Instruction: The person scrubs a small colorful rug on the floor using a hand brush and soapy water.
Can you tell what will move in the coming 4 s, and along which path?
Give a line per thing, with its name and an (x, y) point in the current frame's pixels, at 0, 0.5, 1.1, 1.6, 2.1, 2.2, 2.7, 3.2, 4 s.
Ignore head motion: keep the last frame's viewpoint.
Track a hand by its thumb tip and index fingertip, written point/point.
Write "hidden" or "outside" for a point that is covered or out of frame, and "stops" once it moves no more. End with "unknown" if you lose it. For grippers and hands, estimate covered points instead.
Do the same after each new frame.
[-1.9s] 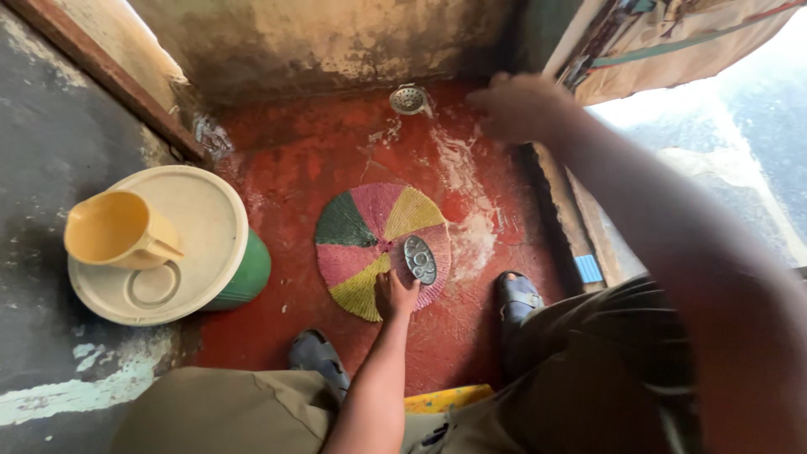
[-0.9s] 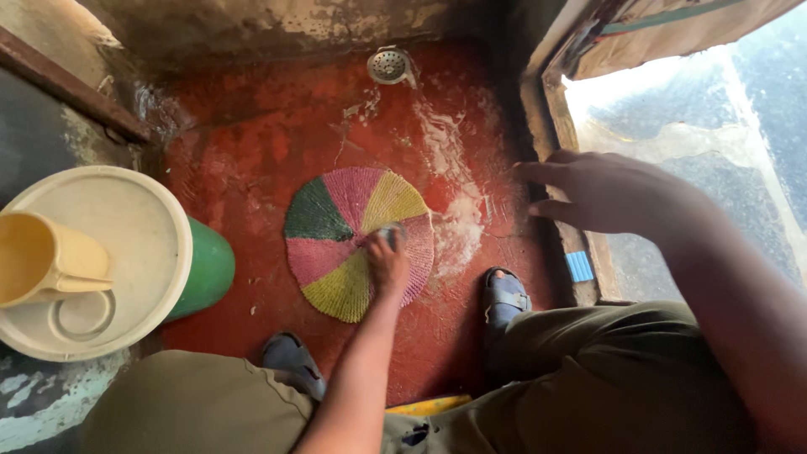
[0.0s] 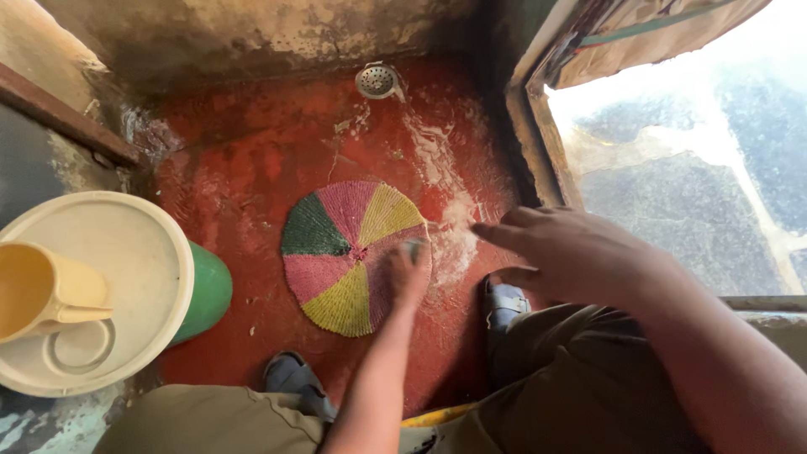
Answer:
gray hand scrub brush: (411, 255) (410, 253) (417, 257) (441, 262) (393, 244) (412, 248) (390, 246) (372, 241) (379, 235)
left hand: (425, 253)/(409, 251) (411, 270)/(413, 244) (423, 271)/(423, 246) (443, 270)/(445, 245) (402, 257)/(394, 234) (419, 264)/(419, 237) (401, 265)/(398, 236) (391, 251)/(375, 228) (399, 250)/(388, 225)
right hand: (493, 283)/(462, 224) (501, 278)/(467, 222) (493, 278)/(459, 221) (520, 264)/(484, 216) (525, 263)/(483, 210) (513, 265)/(474, 211) (530, 268)/(485, 215) (525, 263)/(484, 211) (543, 254)/(504, 205)

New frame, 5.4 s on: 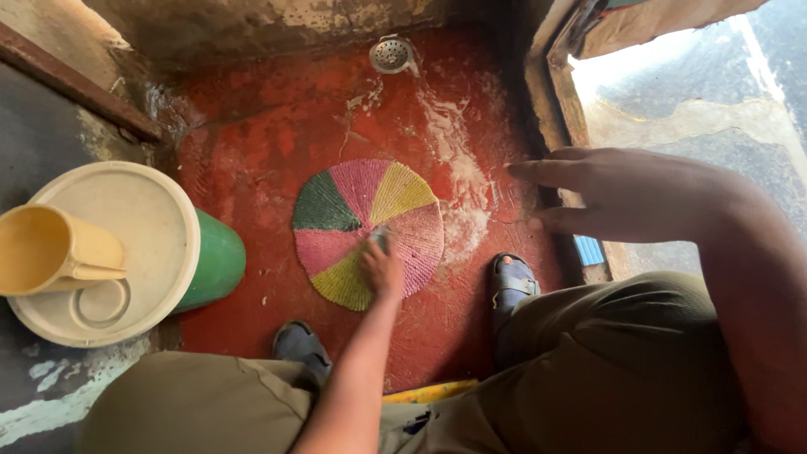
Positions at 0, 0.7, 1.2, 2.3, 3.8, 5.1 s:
gray hand scrub brush: (380, 242) (378, 237) (393, 215) (447, 235) (442, 245) (350, 308)
left hand: (396, 259)/(388, 233) (399, 248)/(390, 229) (413, 225)/(396, 206) (445, 253)/(448, 228) (453, 252)/(433, 232) (324, 293)/(319, 314)
right hand: (536, 220)/(509, 163) (537, 225)/(503, 168) (537, 222)/(503, 169) (508, 226)/(474, 170) (511, 225)/(476, 162) (417, 252)/(431, 251)

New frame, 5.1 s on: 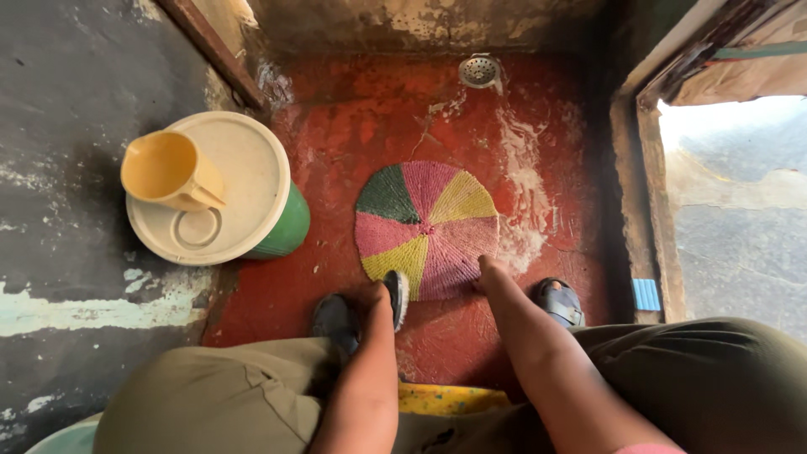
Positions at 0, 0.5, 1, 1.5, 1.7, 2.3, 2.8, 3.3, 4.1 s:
round multicolored woven rug: (426, 230) (423, 229) (420, 211) (441, 198) (450, 194) (424, 199) stops
gray hand scrub brush: (396, 299) (401, 297) (382, 252) (370, 203) (387, 189) (351, 237) (387, 233) (413, 232) (408, 225)
left hand: (377, 279)/(366, 298) (386, 279)/(374, 296) (364, 221)/(372, 228) (335, 170)/(362, 168) (352, 155)/(378, 155) (318, 211)/(342, 216) (382, 214)/(387, 217) (427, 228)/(411, 231) (426, 233)/(409, 221)
right hand: (469, 263)/(481, 266) (469, 244)/(468, 249) (474, 201)/(470, 203) (509, 154)/(505, 155) (531, 150)/(524, 150) (424, 290)/(425, 295) (508, 130)/(505, 126) (542, 192)/(545, 124) (584, 200)/(589, 157)

